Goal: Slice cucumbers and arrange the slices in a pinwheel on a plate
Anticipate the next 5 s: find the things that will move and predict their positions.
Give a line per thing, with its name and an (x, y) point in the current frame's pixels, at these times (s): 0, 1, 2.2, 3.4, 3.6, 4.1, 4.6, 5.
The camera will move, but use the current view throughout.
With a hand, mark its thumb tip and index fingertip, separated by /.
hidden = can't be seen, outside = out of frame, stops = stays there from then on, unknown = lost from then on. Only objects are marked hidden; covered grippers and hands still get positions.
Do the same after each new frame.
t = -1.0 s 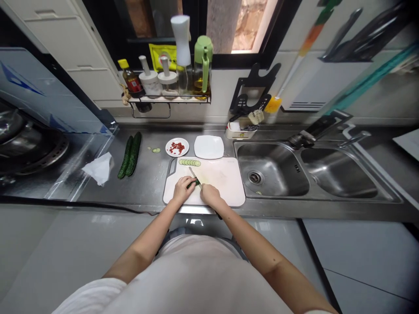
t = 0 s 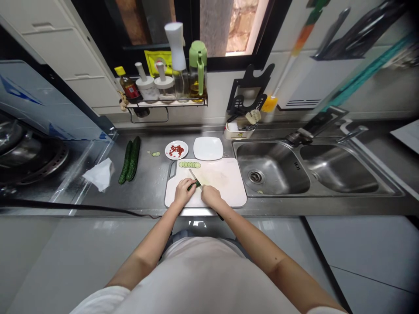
kitchen knife with black handle: (203, 188) (220, 191) (225, 191) (225, 188) (225, 185) (230, 184) stops
short cut cucumber piece: (194, 185) (192, 186) (192, 186) (192, 186) (192, 186) (191, 186) (185, 182) (163, 172)
round cucumber slice: hidden (194, 178) (201, 170) (200, 165) stops
right hand: (204, 192)/(203, 191) (225, 195)/(222, 192) (230, 197)/(228, 187) (232, 194)/(229, 186) (230, 190)/(228, 186) (231, 189)/(232, 190) stops

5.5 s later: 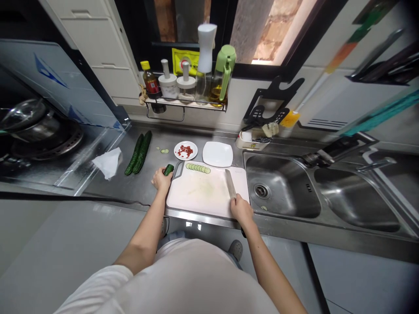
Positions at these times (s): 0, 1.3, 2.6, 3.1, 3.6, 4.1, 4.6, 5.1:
kitchen knife with black handle: (233, 194) (231, 193) (212, 201) (211, 200) (209, 199) (206, 197) (206, 198) (206, 194)
round cucumber slice: (208, 170) (207, 171) (195, 180) stops
left hand: (172, 172)/(166, 169) (206, 172)/(207, 169) (191, 177)/(191, 174) stops
right hand: (234, 199)/(234, 200) (233, 199)/(233, 199) (215, 203)/(215, 204) (215, 203)/(213, 203) (214, 202)/(210, 201) (211, 201)/(208, 199) (210, 203)/(207, 200) (210, 199)/(208, 197)

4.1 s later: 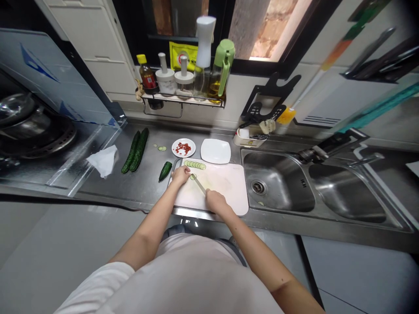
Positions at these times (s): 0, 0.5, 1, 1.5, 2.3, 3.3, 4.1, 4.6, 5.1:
kitchen knife with black handle: (206, 194) (205, 194) (205, 191) (208, 190) (222, 201) (226, 201) stops
round cucumber slice: (193, 177) (193, 177) (193, 177) (193, 177) (194, 177) (186, 172) hidden hidden (186, 171)
left hand: (190, 174)/(189, 172) (189, 174)/(189, 172) (189, 174)/(189, 172) (189, 174)/(189, 171) (191, 177)/(191, 174) (182, 171)/(184, 169) (195, 167)/(196, 164) (202, 166)/(203, 164) (202, 167)/(204, 167)
right hand: (210, 197)/(207, 196) (210, 199)/(206, 197) (210, 196)/(207, 193) (214, 192)/(210, 192) (225, 204)/(225, 205) (229, 204)/(229, 206) stops

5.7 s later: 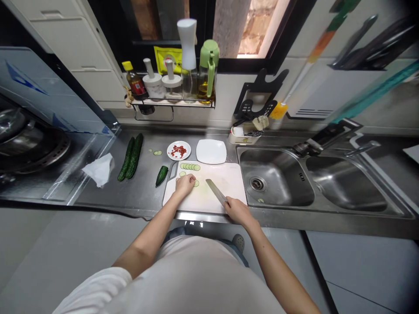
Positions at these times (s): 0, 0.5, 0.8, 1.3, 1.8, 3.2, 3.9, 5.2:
kitchen knife with black handle: (223, 200) (216, 204) (216, 204) (214, 203) (211, 198) (210, 191) (219, 198) (224, 195)
round cucumber slice: (196, 183) (195, 183) (195, 183) (195, 183) (195, 183) (195, 183) (195, 183) (183, 177)
left hand: (193, 181)/(195, 180) (190, 180)/(193, 178) (190, 180)/(193, 179) (189, 179)/(192, 179) (190, 179)/(192, 179) (191, 179)/(192, 179) (191, 180)/(192, 179) (178, 176)/(180, 176)
right hand: (225, 202)/(226, 205) (219, 206)/(219, 207) (218, 206)/(218, 207) (218, 206)/(217, 206) (216, 201)/(214, 201) (217, 197)/(214, 196) (222, 202)/(223, 202) (226, 199)/(227, 200)

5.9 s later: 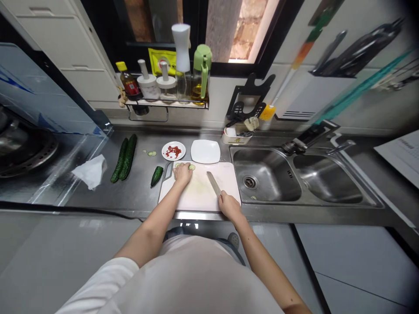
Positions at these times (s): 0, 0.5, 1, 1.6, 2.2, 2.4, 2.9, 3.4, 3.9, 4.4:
kitchen knife with black handle: (219, 193) (218, 193) (218, 193) (218, 193) (212, 203) (212, 203) (211, 201) (210, 199) (208, 197) (207, 196)
round cucumber slice: (192, 167) (192, 170) (191, 184) stops
left hand: (190, 169)/(191, 165) (189, 170)/(191, 168) (188, 180)/(190, 179) (191, 176)/(195, 177) (189, 180)/(189, 179) stops
right hand: (220, 196)/(221, 197) (220, 197)/(221, 197) (220, 196)/(220, 197) (220, 196)/(220, 197) (214, 205)/(215, 206) (214, 206)/(215, 206) (214, 205)/(213, 205) (213, 204)/(212, 203) (211, 200)/(210, 200) (212, 199)/(210, 199)

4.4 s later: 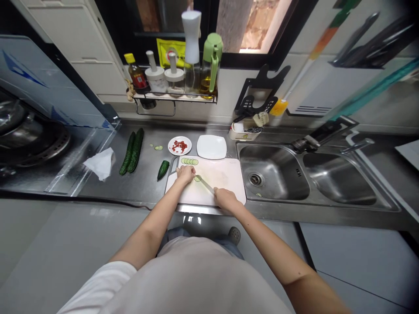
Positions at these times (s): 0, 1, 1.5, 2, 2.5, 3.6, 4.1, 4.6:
kitchen knife with black handle: (213, 191) (214, 186) (223, 189) stops
round cucumber slice: (198, 179) (198, 179) (199, 178) (196, 179) (183, 175) hidden hidden hidden
round cucumber slice: (195, 161) (195, 161) (195, 161) (195, 161) (195, 161) (195, 161) (195, 162) (200, 171)
left hand: (195, 175)/(194, 174) (195, 174)/(194, 174) (197, 176)/(195, 175) (194, 178)/(193, 177) (180, 174)/(180, 173) (195, 162)/(195, 159) (194, 163)/(195, 159) (197, 170)/(198, 167)
right hand: (217, 194)/(215, 194) (221, 190)/(218, 189) (225, 192)/(226, 193) stops

